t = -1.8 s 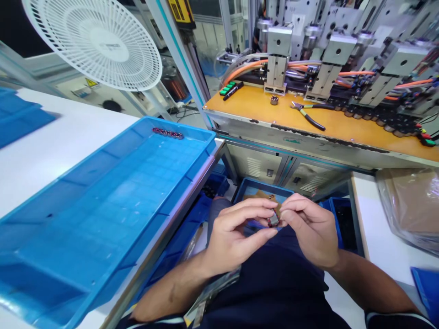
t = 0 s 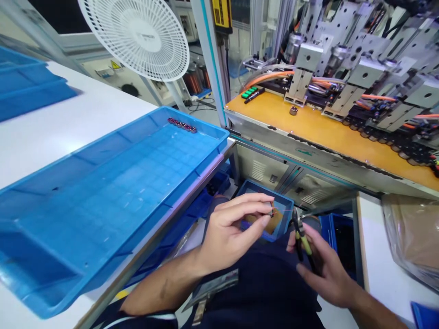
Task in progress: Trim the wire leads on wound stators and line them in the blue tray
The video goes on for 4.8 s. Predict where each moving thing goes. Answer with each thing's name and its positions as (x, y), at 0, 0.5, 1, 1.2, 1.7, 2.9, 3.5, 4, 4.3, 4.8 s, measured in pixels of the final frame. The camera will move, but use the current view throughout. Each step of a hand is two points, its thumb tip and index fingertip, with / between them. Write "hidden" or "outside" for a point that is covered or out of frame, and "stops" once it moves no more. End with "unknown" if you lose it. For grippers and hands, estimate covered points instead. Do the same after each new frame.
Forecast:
wound stator with red wire: (270, 210) (273, 215) (274, 215) (274, 215) (272, 216) (270, 217) (270, 218) (260, 209) (238, 206) (176, 142)
cutting pliers with green-black handles: (302, 237) (292, 238) (294, 240) (294, 241) (302, 235) (294, 245) (294, 247) (293, 222) (337, 147) (322, 122)
left hand: (266, 219)/(274, 214) (270, 222)/(278, 218) (270, 224)/(280, 217) (270, 225)/(280, 219) (270, 229)/(274, 227) (260, 230)/(261, 214) (263, 231)/(262, 215) (260, 224)/(256, 204) (234, 207)/(235, 197) (184, 142)/(182, 143)
right hand: (299, 264)/(299, 226) (295, 266)/(285, 226) (296, 267)/(285, 229) (295, 265)/(285, 232) (300, 265)/(293, 229) (302, 285)/(295, 235) (298, 283)/(283, 246) (294, 254)/(281, 238) (334, 165)/(336, 139) (323, 129)/(329, 126)

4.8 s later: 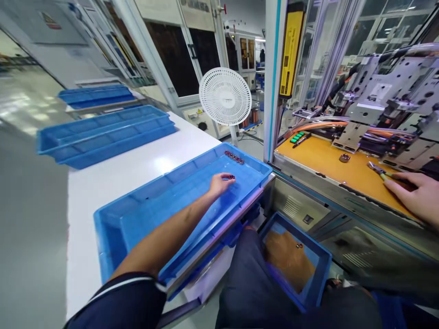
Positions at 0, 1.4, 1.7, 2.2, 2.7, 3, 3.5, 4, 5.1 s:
wound stator with red wire: (231, 177) (247, 167) stops
cutting pliers with green-black handles: (383, 175) (394, 182) (395, 184) (373, 179) stops
wound stator with copper leads: (344, 158) hidden (347, 177) (362, 317) (355, 321) outside outside outside outside
right hand: (385, 183)/(392, 179) (395, 180)/(402, 183) (384, 184)/(390, 187) outside/(387, 309) outside outside outside outside outside

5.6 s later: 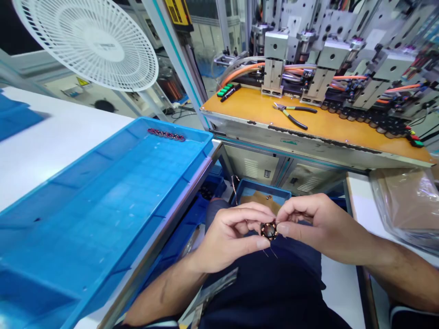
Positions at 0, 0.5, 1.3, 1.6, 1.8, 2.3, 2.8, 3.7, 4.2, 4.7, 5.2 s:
wound stator with copper leads: (269, 231) (264, 236) (254, 238) (255, 241) (255, 239) (266, 229) (266, 220) (262, 223) (268, 234) (264, 241) (264, 217)
left hand: (268, 246)/(273, 222) (265, 260)/(271, 222) (256, 268)/(263, 232) (251, 270)/(265, 234) (251, 266)/(263, 233) (267, 258)/(271, 211) (262, 249)/(263, 232) (255, 258)/(242, 236) (259, 245)/(270, 228) (236, 237)/(263, 223) (252, 247)/(238, 227)
right hand: (276, 229)/(278, 233) (274, 233)/(277, 244) (285, 246)/(282, 241) (272, 241)/(264, 241) (269, 244)/(264, 245) (281, 227)/(277, 233) (286, 218)/(281, 224) (282, 219)/(278, 223) (285, 237)/(280, 239) (286, 232)/(279, 241) (286, 212)/(281, 218)

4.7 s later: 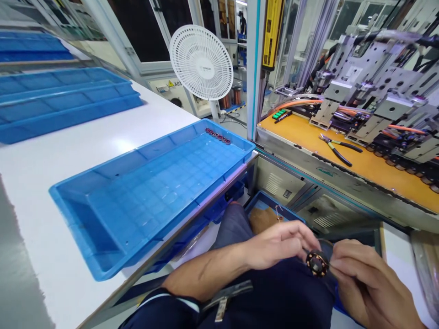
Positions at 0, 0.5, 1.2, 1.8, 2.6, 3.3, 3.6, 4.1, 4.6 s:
cutting pliers with green-black handles: (335, 146) (335, 146) (335, 146) (335, 146) (335, 146) (335, 146) (335, 146) (331, 145) (343, 191)
wound stator with copper leads: (318, 263) (318, 240) (320, 238) (319, 234) (316, 231) (311, 233) (314, 238) (304, 227) (287, 210)
left hand: (298, 250)/(310, 246) (308, 264)/(291, 241) (321, 253)/(304, 240) (314, 242)/(316, 228) (317, 243)/(325, 226) (311, 241)/(323, 236) (314, 248)/(327, 242) (299, 237)/(311, 235) (286, 220)/(294, 215)
right hand: (341, 262)/(336, 269) (339, 243)/(336, 248) (339, 239)/(338, 246) (323, 248)/(311, 238) (315, 249)/(323, 233) unknown

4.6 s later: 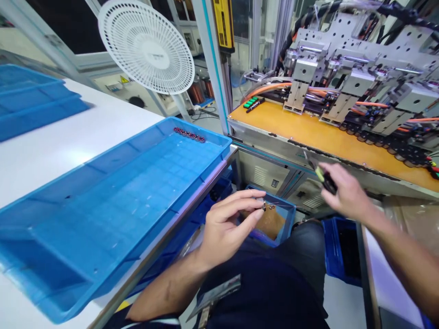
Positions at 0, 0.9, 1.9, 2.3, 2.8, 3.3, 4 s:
cutting pliers with green-black handles: (320, 173) (294, 235) (302, 239) (299, 240) (298, 238) (300, 227) (293, 121)
wound stator with copper leads: (260, 204) (274, 205) (278, 212) (277, 215) (275, 213) (268, 209) (181, 170)
left hand: (260, 214)/(266, 208) (272, 216)/(279, 209) (271, 226)/(267, 203) (268, 227)/(270, 204) (268, 225)/(271, 203) (265, 221)/(268, 203) (185, 168)/(184, 167)
right hand: (321, 189)/(315, 169) (296, 265)/(291, 224) (312, 276)/(304, 230) (309, 278)/(297, 228) (304, 272)/(290, 231) (302, 251)/(288, 225) (293, 129)/(295, 117)

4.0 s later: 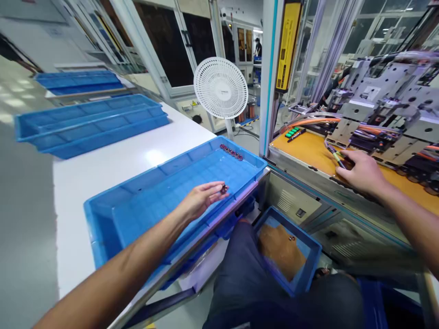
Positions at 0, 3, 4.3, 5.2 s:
left hand: (228, 189)/(226, 186) outside unknown

